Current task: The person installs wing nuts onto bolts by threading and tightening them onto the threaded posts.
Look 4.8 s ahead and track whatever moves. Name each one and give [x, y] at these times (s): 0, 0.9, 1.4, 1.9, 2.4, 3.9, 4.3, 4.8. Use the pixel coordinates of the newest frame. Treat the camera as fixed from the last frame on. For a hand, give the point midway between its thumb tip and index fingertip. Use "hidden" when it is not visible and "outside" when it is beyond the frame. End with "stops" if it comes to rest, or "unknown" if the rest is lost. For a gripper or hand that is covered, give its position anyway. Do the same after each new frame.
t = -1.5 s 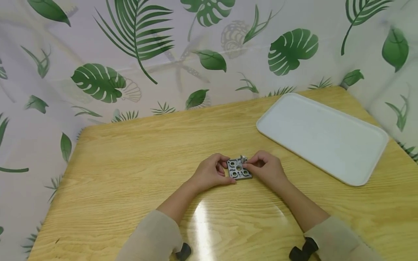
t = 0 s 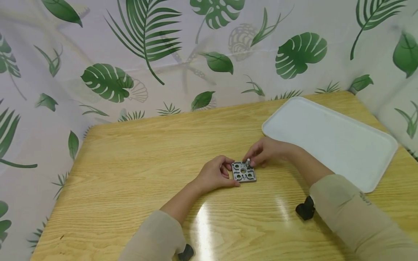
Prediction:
right hand: [250, 160] [254, 162] [254, 165] [260, 166] [258, 158] [254, 162] [254, 165] [257, 168]

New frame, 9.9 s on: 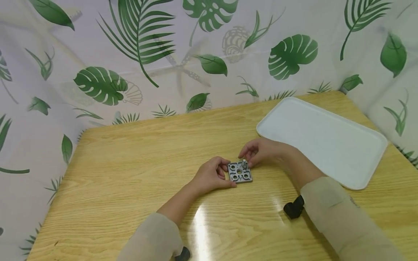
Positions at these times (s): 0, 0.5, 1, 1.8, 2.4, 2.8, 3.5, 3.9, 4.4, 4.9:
right hand: [247, 159] [248, 160] [249, 162] [248, 166] [249, 159] [248, 160] [250, 162] [250, 164] [250, 168] [253, 164]

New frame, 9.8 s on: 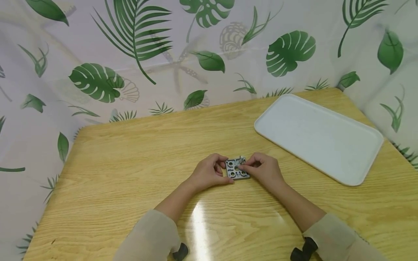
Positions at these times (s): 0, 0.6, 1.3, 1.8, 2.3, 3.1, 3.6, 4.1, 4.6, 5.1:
right hand: [246, 164] [249, 156] [246, 159] [248, 161] [248, 163] [244, 158] [246, 160] [246, 163] [249, 159] [245, 158]

